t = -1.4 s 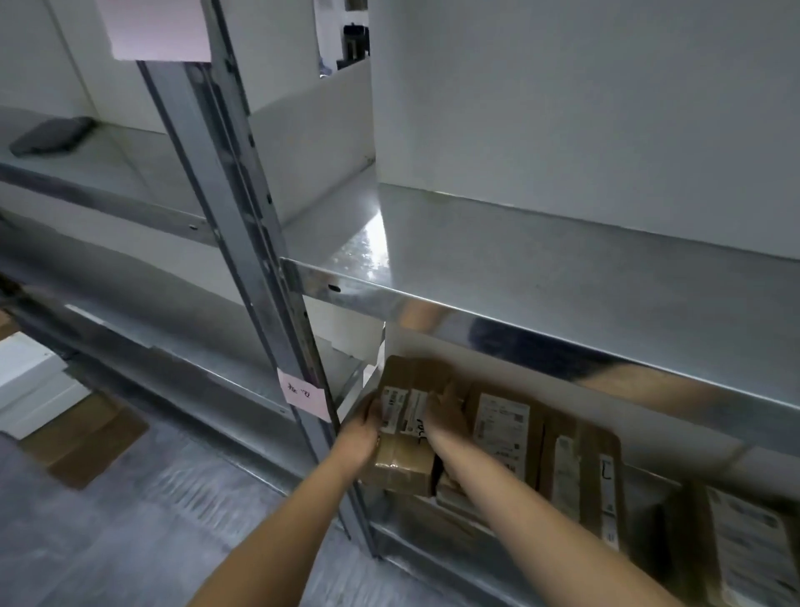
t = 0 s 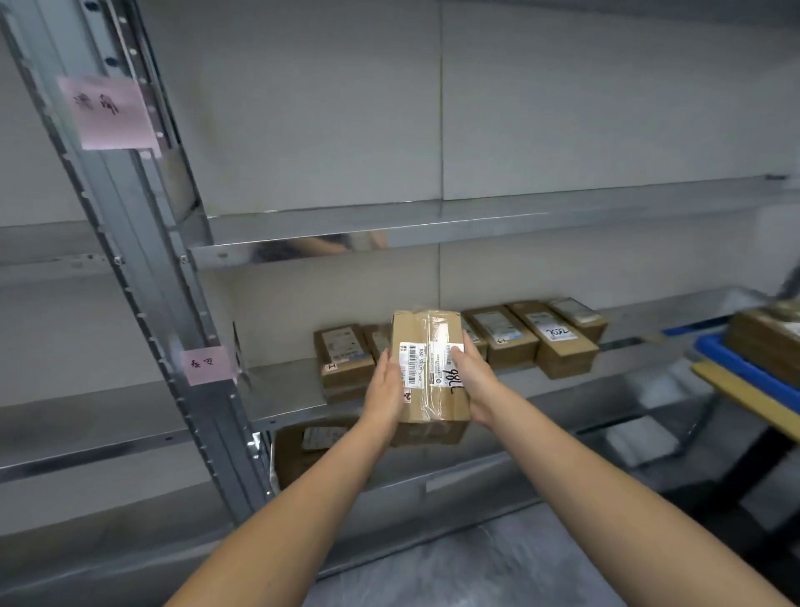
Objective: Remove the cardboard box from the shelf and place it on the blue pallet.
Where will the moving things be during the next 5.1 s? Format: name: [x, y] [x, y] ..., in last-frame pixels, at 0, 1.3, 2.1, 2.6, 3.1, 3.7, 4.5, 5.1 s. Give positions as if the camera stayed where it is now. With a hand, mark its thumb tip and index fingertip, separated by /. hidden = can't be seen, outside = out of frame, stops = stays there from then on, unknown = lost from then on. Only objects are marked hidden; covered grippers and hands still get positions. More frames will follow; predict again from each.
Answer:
taped cardboard box marked 786: [429, 375] outside outside [794, 318] [783, 324] [788, 314] stops
left hand: [393, 356]/[399, 348] outside outside outside/[797, 295] outside/[798, 300] outside/[774, 291] [670, 406]/[627, 385] [446, 355]/[415, 339]
right hand: [453, 351]/[443, 329] outside outside outside outside outside/[797, 273] [674, 358]/[632, 341] [457, 328]/[439, 318]

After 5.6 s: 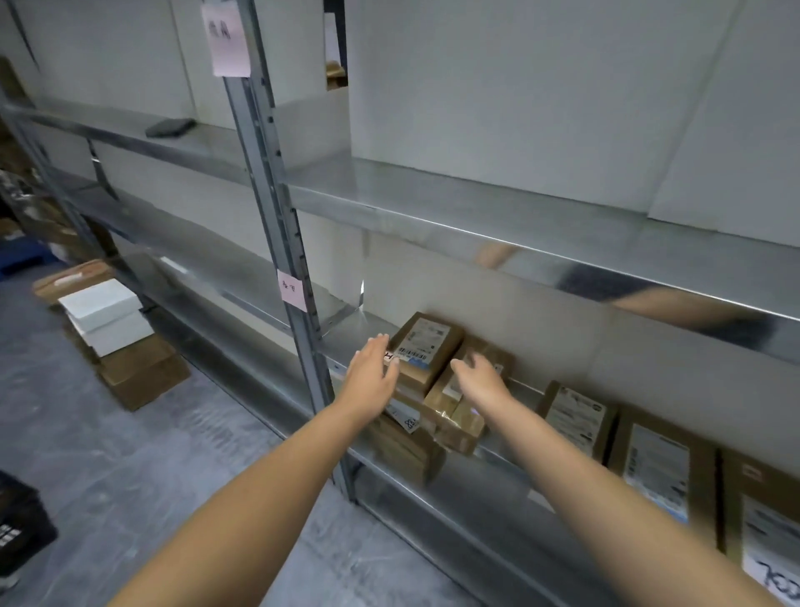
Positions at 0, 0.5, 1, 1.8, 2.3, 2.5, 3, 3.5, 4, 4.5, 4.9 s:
cardboard box with blue-striped label: [421, 350] [418, 356] [419, 353] [388, 384] [402, 497] [404, 538] outside hidden hidden hidden hidden
left hand: [396, 356]/[387, 331] [394, 334]/[394, 324] [398, 329]/[409, 336] [351, 363]/[356, 354] [349, 469]/[361, 441] [345, 504]/[364, 476] outside unknown
right hand: [457, 358]/[469, 348] [440, 334]/[453, 332] [430, 335]/[459, 336] [411, 369]/[424, 348] [446, 480]/[491, 445] [452, 534]/[487, 480] outside unknown

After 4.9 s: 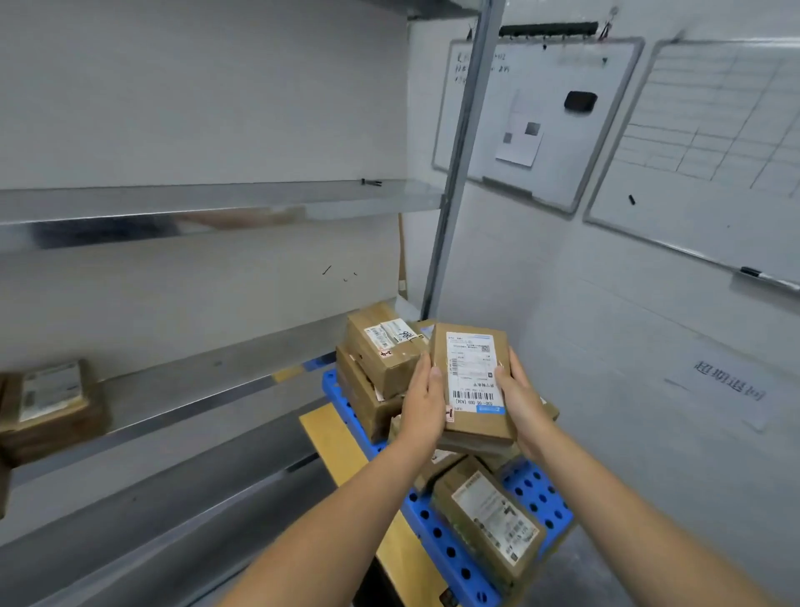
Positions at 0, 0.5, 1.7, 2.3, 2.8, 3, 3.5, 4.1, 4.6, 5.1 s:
cardboard box with blue-striped label: [472, 384] [469, 344] [433, 329] stops
left hand: [434, 365]/[425, 347] [438, 328]/[432, 312] [429, 330]/[409, 307] [394, 324]/[375, 308] [99, 523]/[34, 480] outside outside outside outside outside
right hand: [497, 367]/[502, 345] [489, 329]/[492, 312] [443, 310]/[436, 302] [422, 296]/[418, 280] [140, 456]/[133, 403] outside outside outside outside outside

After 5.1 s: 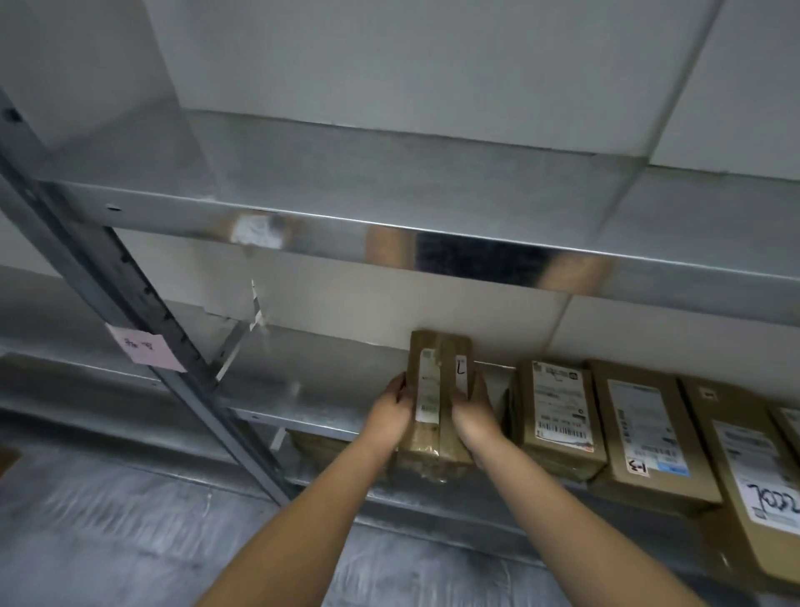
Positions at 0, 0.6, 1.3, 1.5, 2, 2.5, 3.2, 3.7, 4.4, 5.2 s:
narrow taped cardboard box marked 7: [439, 400] [441, 415] outside outside hidden hidden hidden hidden hidden outside
left hand: [415, 383]/[419, 375] [413, 413]/[427, 400] outside outside unknown
right hand: [449, 381]/[462, 367] [473, 407]/[472, 386] outside outside unknown

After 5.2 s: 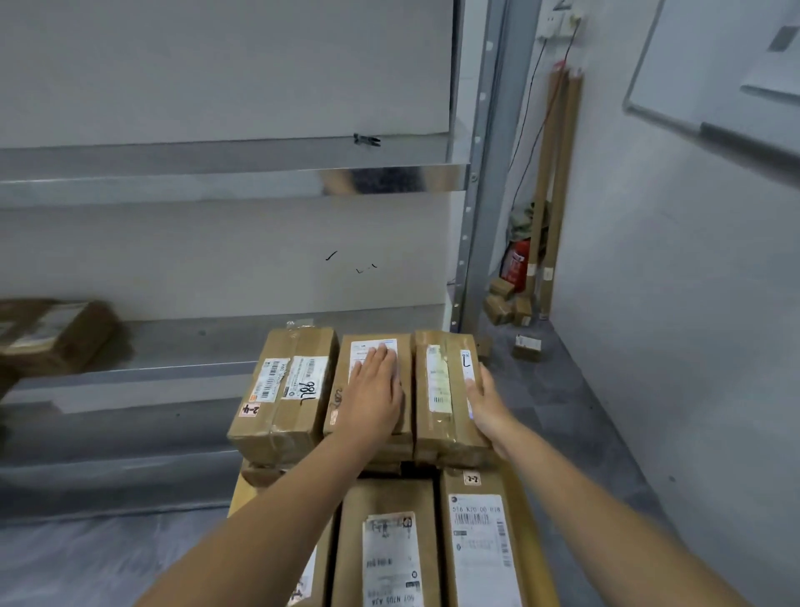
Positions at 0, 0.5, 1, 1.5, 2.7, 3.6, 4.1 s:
left hand: [394, 370]/[391, 343] [369, 386]/[355, 347] outside outside outside outside outside
right hand: [470, 377]/[476, 361] [415, 338]/[428, 313] [70, 411]/[95, 369] outside outside outside outside

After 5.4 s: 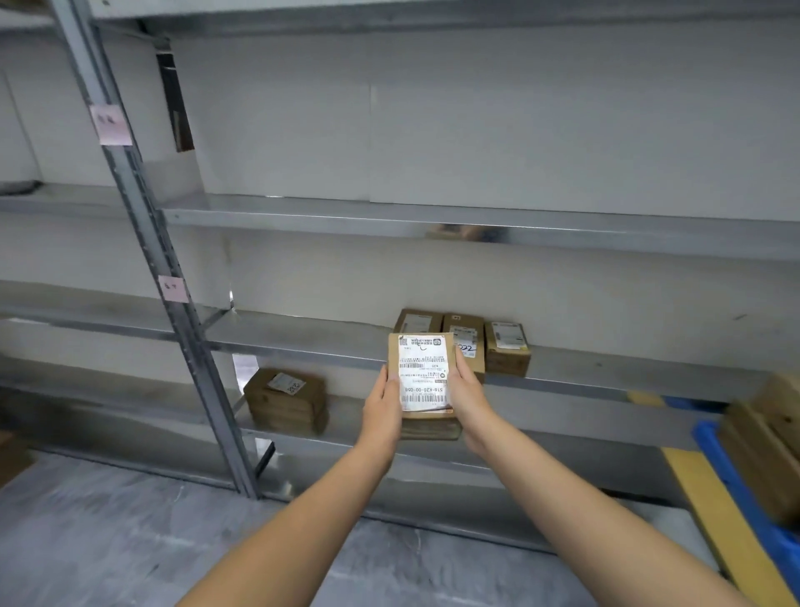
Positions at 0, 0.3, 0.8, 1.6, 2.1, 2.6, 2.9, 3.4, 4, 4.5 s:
small cardboard box with large white label: [424, 382] [452, 436] [753, 558] outside outside outside outside outside outside hidden
left hand: [397, 370]/[405, 360] [417, 422]/[430, 408] [711, 528]/[742, 526] outside outside outside outside outside [702, 491]/[651, 452] [504, 462]/[468, 430]
right hand: [449, 362]/[454, 342] [481, 414]/[489, 393] outside/[790, 521] outside outside outside outside outside [762, 440]/[729, 413] [562, 412]/[548, 391]

